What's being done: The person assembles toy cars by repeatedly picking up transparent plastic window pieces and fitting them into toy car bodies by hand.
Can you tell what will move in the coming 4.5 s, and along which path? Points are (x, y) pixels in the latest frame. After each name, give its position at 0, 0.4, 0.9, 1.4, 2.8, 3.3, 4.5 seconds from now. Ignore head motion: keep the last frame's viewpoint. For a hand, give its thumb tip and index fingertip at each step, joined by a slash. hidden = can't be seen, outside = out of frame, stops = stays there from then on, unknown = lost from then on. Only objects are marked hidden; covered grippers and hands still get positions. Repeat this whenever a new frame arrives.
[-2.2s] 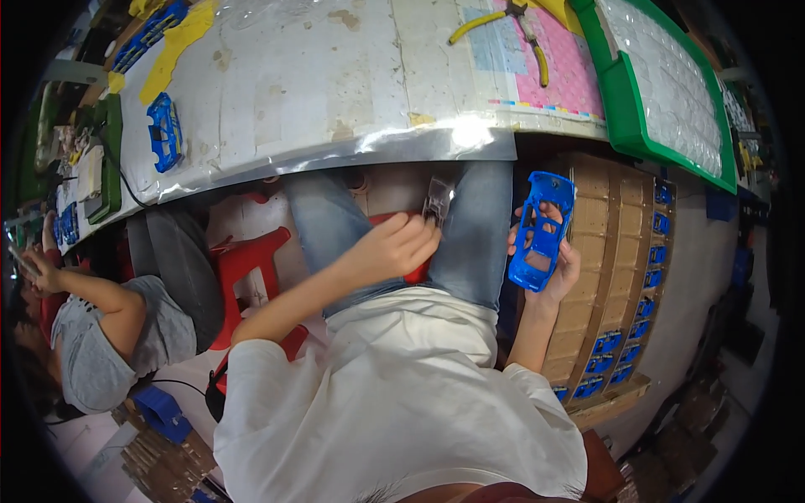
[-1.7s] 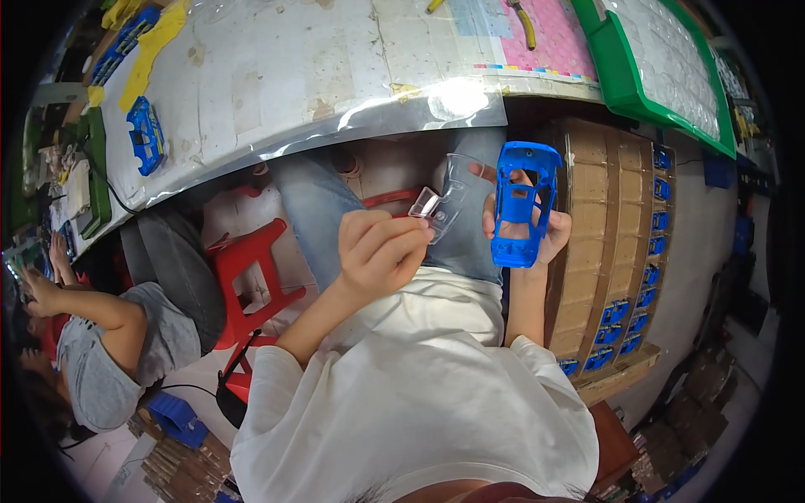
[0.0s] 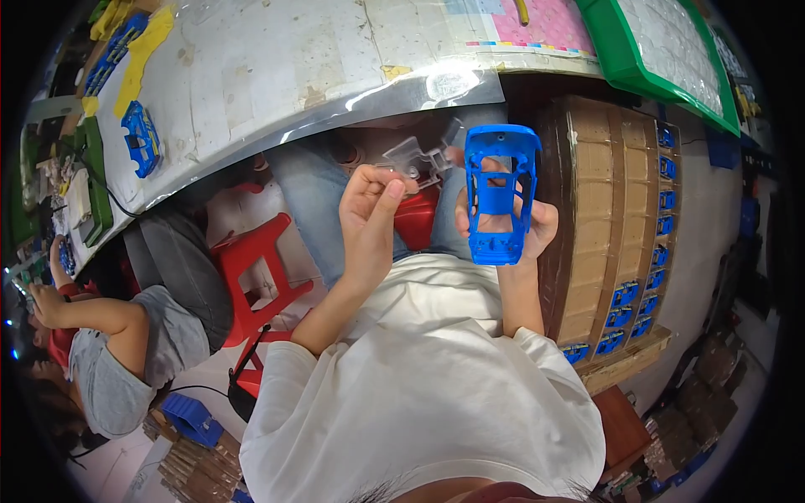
blue toy car body: (499, 194) (500, 184) (497, 177) (501, 176) (503, 179) (497, 180) (465, 195)
clear plastic window piece: (425, 160) (428, 176) (492, 214) (500, 209) (496, 209) (492, 204) (471, 199)
left hand: (395, 185)/(394, 179) (406, 212)/(404, 206) (457, 254)/(474, 250) (476, 255)/(496, 247) (462, 245)/(487, 240) (462, 238)/(487, 225) (458, 177)/(439, 153)
right hand: (547, 205)/(476, 152) (540, 188)/(482, 146) (538, 181)/(482, 139) (538, 182)/(488, 136) (538, 186)/(499, 143) (533, 189)/(499, 146) (507, 198)/(471, 148)

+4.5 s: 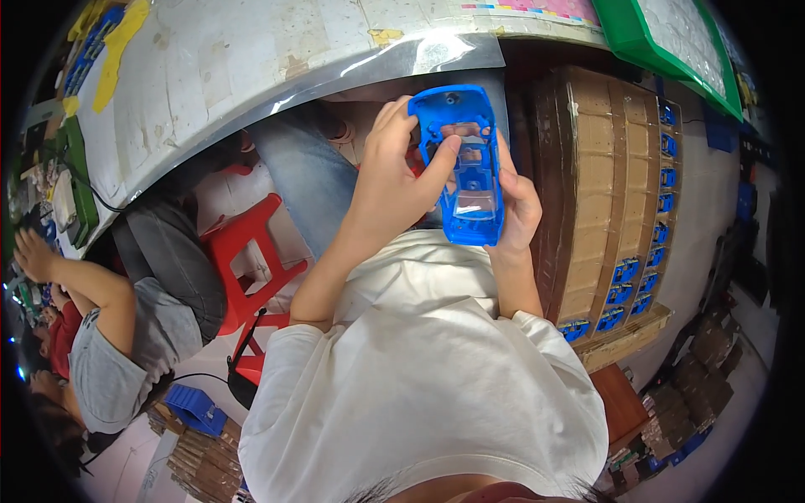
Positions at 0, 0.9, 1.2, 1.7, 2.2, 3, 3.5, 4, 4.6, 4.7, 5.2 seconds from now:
blue toy car body: (463, 165) (458, 161) (457, 161) (454, 154) (445, 142) (427, 122) (138, 98) (98, 125) stops
clear plastic window piece: (469, 170) (460, 163) (461, 162) (459, 155) (450, 145) (423, 128) hidden hidden hidden hidden hidden
blue toy car body: hidden hidden hidden hidden hidden hidden hidden (627, 272) (667, 243) (663, 213) (511, 151)
clear plastic window piece: hidden hidden hidden hidden hidden hidden hidden hidden hidden outside (394, 84)
left hand: (454, 146)/(433, 120) (454, 143)/(439, 117) (457, 140)/(439, 115) (449, 133)/(434, 112) (444, 144)/(428, 114) (454, 162)/(394, 101) (167, 95)/(147, 100) (177, 28)/(162, 21) outside outside (333, 103)/(344, 96)
right hand: (509, 168)/(467, 116) (470, 147)/(473, 136) (473, 143)/(473, 133) (467, 153)/(466, 130) (462, 161)/(452, 141) (428, 160)/(440, 123) (639, 237)/(647, 236) (630, 250)/(632, 268) (676, 240)/(682, 246) (673, 219)/(681, 208) (586, 151)/(483, 71)

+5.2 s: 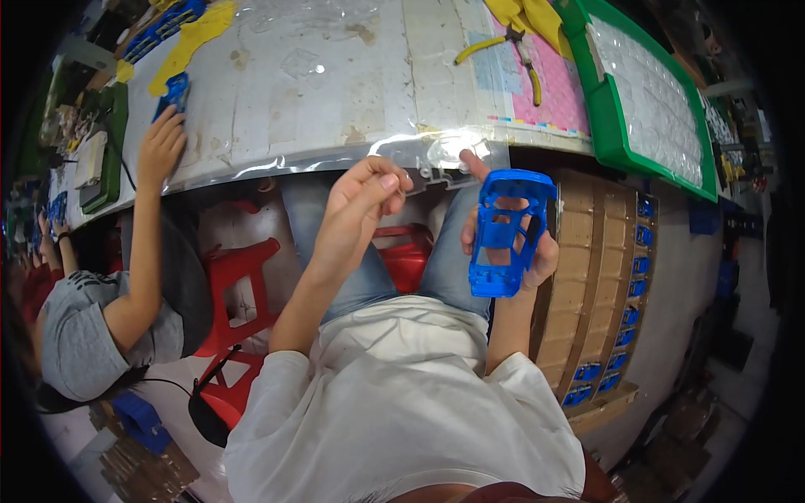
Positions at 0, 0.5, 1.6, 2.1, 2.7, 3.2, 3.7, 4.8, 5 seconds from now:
blue toy car body: (508, 233) (520, 246) (519, 262) (518, 247) (500, 243) (497, 243) (492, 243) (477, 239) (475, 239)
clear plastic window piece: (438, 174) (462, 203) (420, 232) (437, 224) (492, 277) (493, 266) (489, 259) (482, 254) (482, 245)
left hand: (388, 176)/(396, 172) (382, 176)/(404, 184) (410, 259)/(420, 243) (424, 260)/(430, 257) (465, 312)/(475, 312) (468, 301)/(478, 298) (468, 297)/(475, 293) (470, 292)/(475, 283) (478, 299)/(478, 273)
right hand: (558, 235)/(498, 175) (568, 246)/(507, 187) (551, 266)/(512, 216) (555, 236)/(508, 209) (534, 231)/(502, 205) (534, 232)/(501, 204) (531, 233)/(500, 202) (518, 229)/(485, 205) (519, 229)/(486, 207)

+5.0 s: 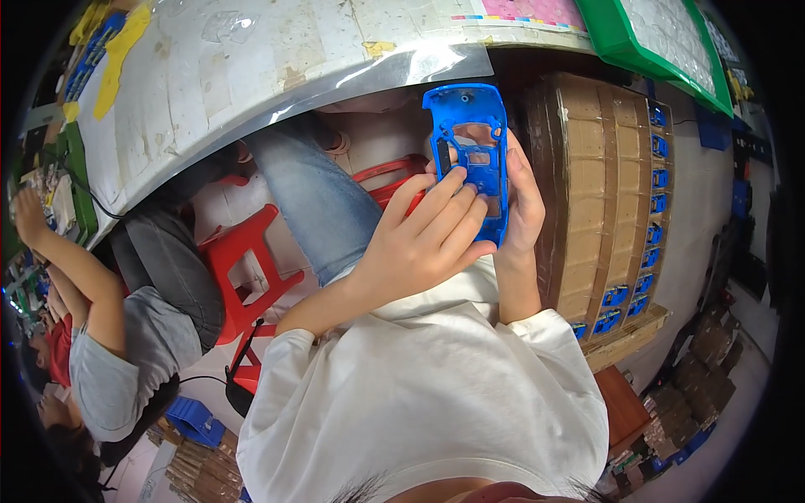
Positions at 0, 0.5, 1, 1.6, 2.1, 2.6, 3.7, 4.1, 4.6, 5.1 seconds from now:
blue toy car body: (469, 166) (453, 175) (445, 162) (448, 158) (428, 145) (436, 140) (98, 137) (98, 137) (98, 137) hidden
clear plastic window piece: (475, 174) (458, 179) (448, 164) (451, 163) (437, 151) (440, 141) hidden hidden hidden hidden
blue toy car body: hidden hidden hidden hidden hidden hidden (618, 300) (652, 280) (513, 160) (514, 139)
clear plastic window piece: (229, 28) (229, 28) (229, 28) (229, 28) (229, 28) (229, 28) (229, 28) (218, 34) (248, 48) (421, 172)
left hand: (482, 240)/(476, 208) (448, 151)/(430, 120) (440, 147)/(419, 119) (445, 143)/(429, 119) (427, 126)/(418, 116) (445, 153)/(430, 124) (160, 75)/(140, 70) (222, 36)/(214, 21) (252, 61)/(234, 36) (409, 217)/(421, 202)
right hand: (519, 148)/(473, 125) (496, 160)/(462, 136) (454, 149)/(457, 147) (463, 144)/(462, 144) (448, 163)/(445, 141) (453, 161)/(444, 141) (617, 284)/(620, 296) (656, 269)/(659, 282) (550, 149)/(515, 124) (558, 124)/(506, 96)

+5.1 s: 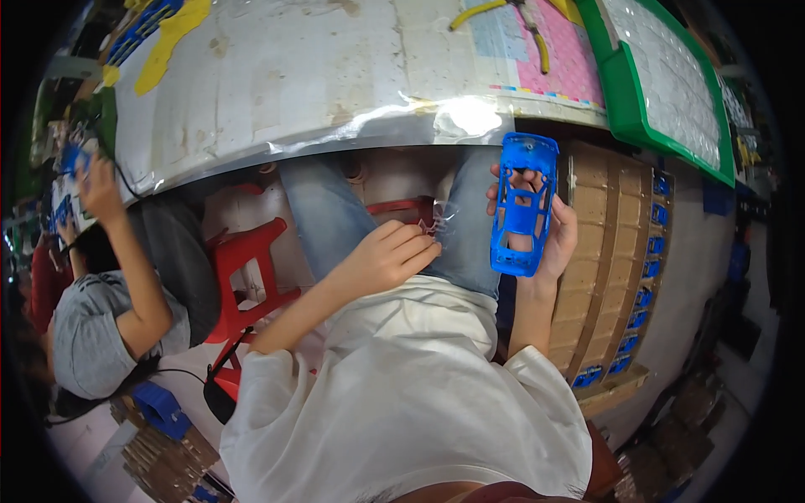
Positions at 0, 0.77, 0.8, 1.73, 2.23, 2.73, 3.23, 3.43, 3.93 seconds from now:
blue toy car body: (523, 204) (510, 212) (510, 213) (475, 216) (472, 215) (471, 213) (470, 207) (469, 202) (459, 193)
clear plastic window piece: (436, 219) (503, 228) (503, 226) (477, 214) (473, 213) (473, 212) (473, 208) (473, 200) (464, 193)
left hand: (419, 257)/(433, 245) (476, 269)/(499, 263) (475, 267)/(498, 261) (477, 195)/(467, 172) (471, 196)/(457, 167) (467, 198)/(454, 168) (467, 192)/(454, 160) (464, 184)/(455, 154) (459, 172)/(453, 164)
right hand: (563, 195)/(523, 165) (554, 209)/(516, 161) (553, 209)/(515, 162) (487, 215)/(488, 193) (485, 202)/(488, 199) (484, 202)/(488, 204) (483, 199)/(490, 200) (473, 206)/(483, 192) (472, 207)/(468, 188)

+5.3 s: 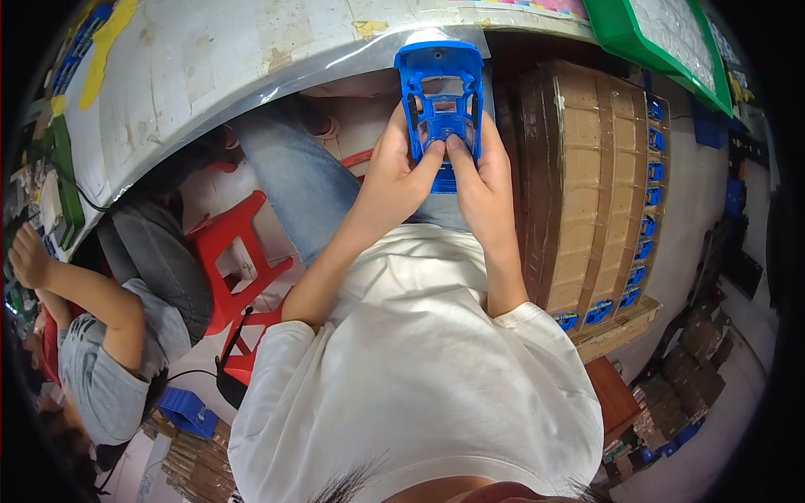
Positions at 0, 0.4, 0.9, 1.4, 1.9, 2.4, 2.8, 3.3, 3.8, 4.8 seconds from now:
blue toy car body: (440, 114) (435, 122) (422, 106) (138, 97) (87, 124) (87, 124) hidden hidden hidden hidden
clear plastic window piece: (441, 117) (438, 122) (415, 114) hidden hidden hidden hidden hidden hidden hidden
blue toy car body: hidden hidden hidden hidden hidden (612, 184) (455, 3) (437, 32) (434, 38) (453, 48)
clear plastic window piece: hidden hidden hidden hidden hidden hidden (223, 8) (289, 2) (314, 15) outside
left hand: (445, 143)/(436, 98) (448, 140)/(439, 106) (442, 149)/(411, 99) (177, 66)/(159, 72) (171, 16)/(151, 7) outside outside (278, 54)/(279, 37) (299, 62)/(294, 49) (384, 39)/(386, 22)
right hand: (454, 134)/(449, 116) (450, 137)/(446, 123) (426, 143)/(438, 116) (621, 293)/(628, 295) (614, 299)/(613, 311) (625, 184)/(648, 170) (436, 22)/outside (426, 74)/(487, 36) (415, 82)/(482, 43) (427, 91)/(498, 62)

